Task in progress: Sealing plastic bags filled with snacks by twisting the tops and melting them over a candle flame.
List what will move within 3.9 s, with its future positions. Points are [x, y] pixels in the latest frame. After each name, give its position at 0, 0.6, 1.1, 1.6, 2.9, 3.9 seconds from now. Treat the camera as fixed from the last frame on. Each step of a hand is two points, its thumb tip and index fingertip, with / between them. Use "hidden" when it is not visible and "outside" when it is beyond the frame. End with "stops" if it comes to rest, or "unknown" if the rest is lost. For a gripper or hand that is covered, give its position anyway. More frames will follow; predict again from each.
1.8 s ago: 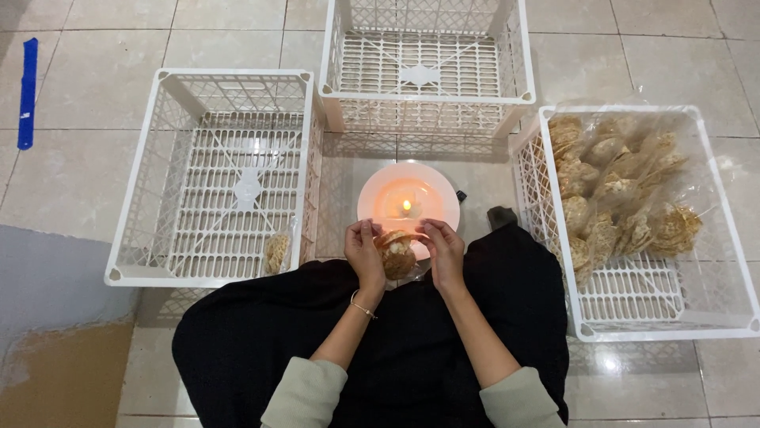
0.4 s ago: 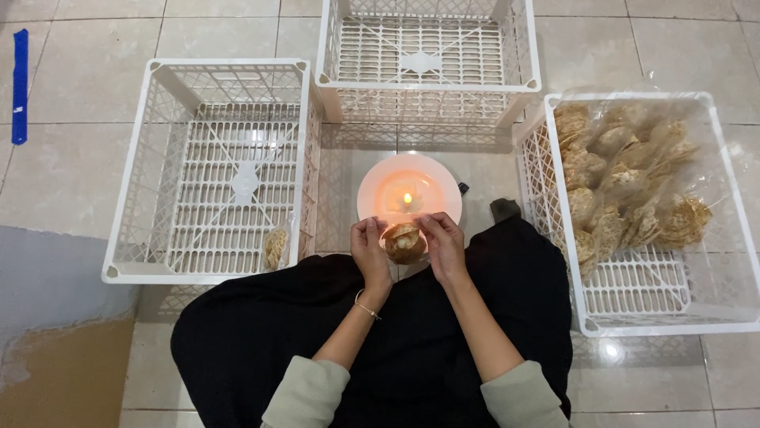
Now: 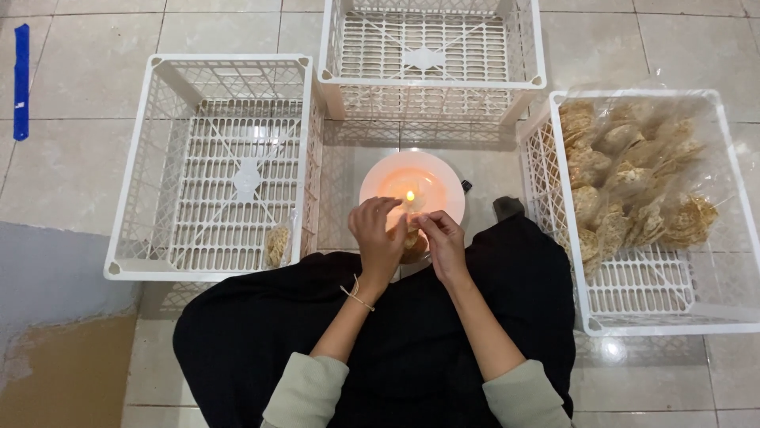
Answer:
left hand: [407, 214]/[400, 202] [408, 215]/[406, 218] [414, 218]/[410, 218] [415, 219]/[411, 220] [416, 219]/[414, 221] [381, 201]/[375, 201]
right hand: [418, 216]/[419, 219] [418, 213]/[416, 217] [420, 214]/[416, 214] [421, 213]/[420, 211] [419, 216]/[425, 196] [418, 200]/[417, 204]

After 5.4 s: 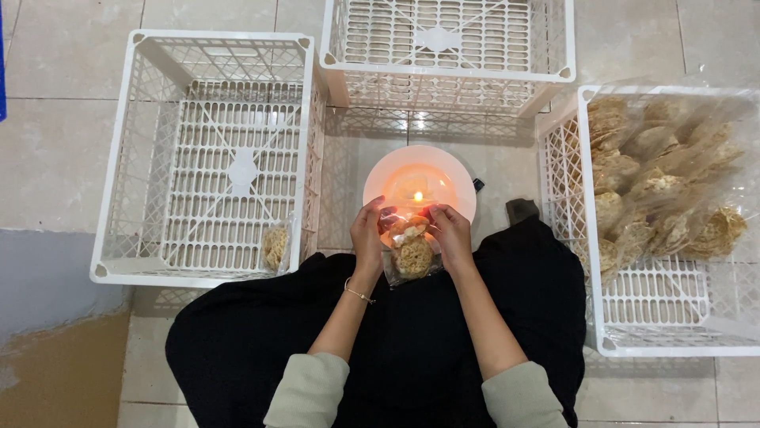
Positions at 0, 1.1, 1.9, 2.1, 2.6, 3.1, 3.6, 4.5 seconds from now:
left hand: [377, 210]/[382, 197] [380, 212]/[380, 214] [382, 219]/[383, 218] [384, 219]/[386, 222] [381, 222]/[387, 227] [389, 220]/[389, 227] [386, 221]/[385, 222] [380, 218]/[382, 220]
right hand: [430, 206]/[426, 210] [429, 209]/[426, 208] [419, 213]/[417, 217] [413, 214]/[414, 215] [410, 218]/[418, 215] [408, 219]/[418, 216] [413, 219]/[422, 210] [421, 217]/[421, 220]

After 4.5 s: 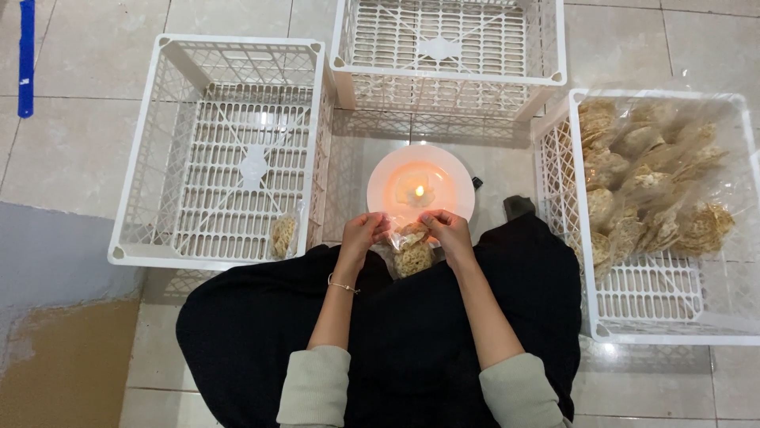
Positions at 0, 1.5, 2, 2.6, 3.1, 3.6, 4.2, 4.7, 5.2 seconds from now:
left hand: [382, 213]/[384, 216] [381, 203]/[382, 207] [381, 201]/[382, 204] [384, 200]/[386, 203] [388, 199]/[388, 202] [392, 199]/[392, 202] [389, 202]/[389, 204] [387, 208]/[387, 207] [394, 213]/[394, 211]
right hand: [421, 213]/[421, 216] [430, 202]/[425, 204] [430, 199]/[425, 201] [433, 199]/[429, 201] [435, 200]/[431, 201] [440, 200]/[437, 201] [440, 203]/[435, 207] [441, 219]/[437, 219] [439, 222]/[441, 215]

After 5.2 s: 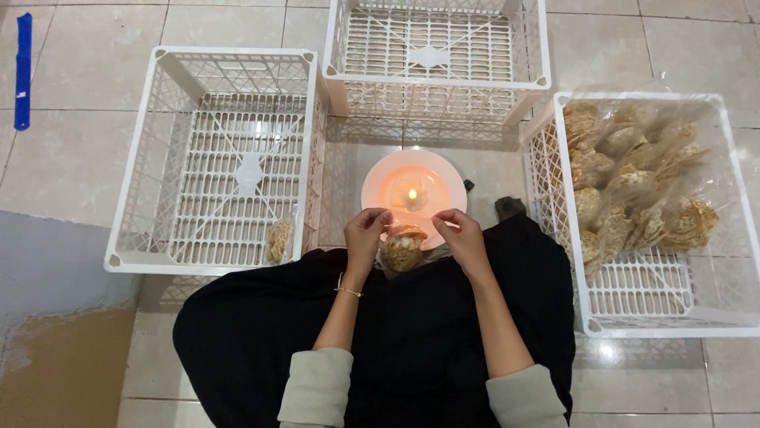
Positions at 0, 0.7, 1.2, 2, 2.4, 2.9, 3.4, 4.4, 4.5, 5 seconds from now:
right hand: [433, 219]/[435, 213] [430, 216]/[439, 196] [438, 217]/[446, 191] [427, 217]/[424, 199] [432, 211]/[430, 200] [427, 203]/[424, 208] [430, 199]/[427, 206] [433, 194]/[428, 201] stops

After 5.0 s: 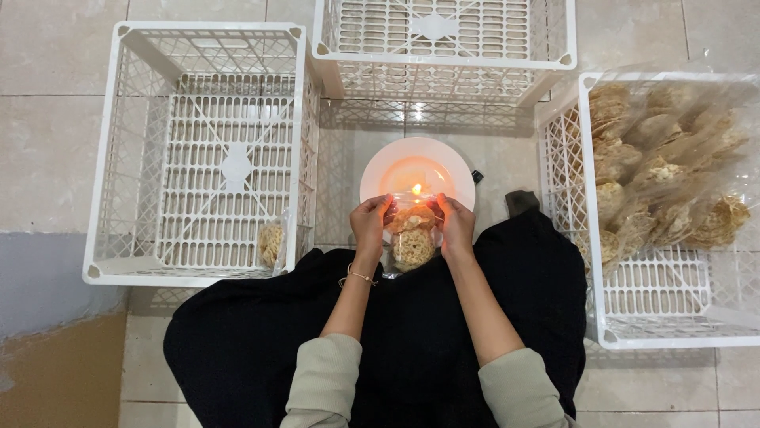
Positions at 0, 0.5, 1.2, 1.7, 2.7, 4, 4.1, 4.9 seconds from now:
clear plastic bag of snacks: [413, 238] [414, 238] [417, 238] [419, 239] [413, 253] [415, 260] stops
left hand: [391, 196]/[392, 199] [394, 195]/[394, 198] [398, 196]/[398, 198] [400, 195]/[401, 198] [398, 211]/[400, 210] [413, 225]/[413, 224] [412, 224]/[412, 224] [418, 225]/[417, 224]
right hand: [440, 192]/[433, 199] [443, 193]/[435, 198] [447, 193]/[441, 199] [450, 194]/[444, 202] [437, 216]/[445, 206] [432, 232]/[434, 204] [445, 228]/[440, 206] [423, 231]/[436, 207]

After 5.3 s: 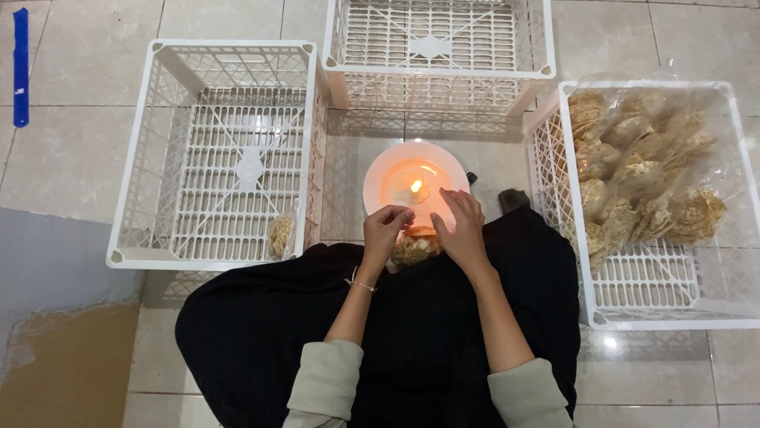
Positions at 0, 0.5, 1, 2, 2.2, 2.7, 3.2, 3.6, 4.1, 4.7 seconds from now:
left hand: [415, 210]/[413, 211] [408, 204]/[408, 203] [403, 198]/[404, 199] [401, 195]/[402, 198] [403, 195]/[402, 197] [403, 194]/[400, 192] [401, 191]/[401, 195] stops
right hand: [430, 214]/[438, 195] [453, 197]/[449, 199] [442, 202]/[441, 201] [437, 204]/[436, 199] [438, 205]/[434, 206] [438, 196]/[435, 201] [439, 194]/[437, 200] stops

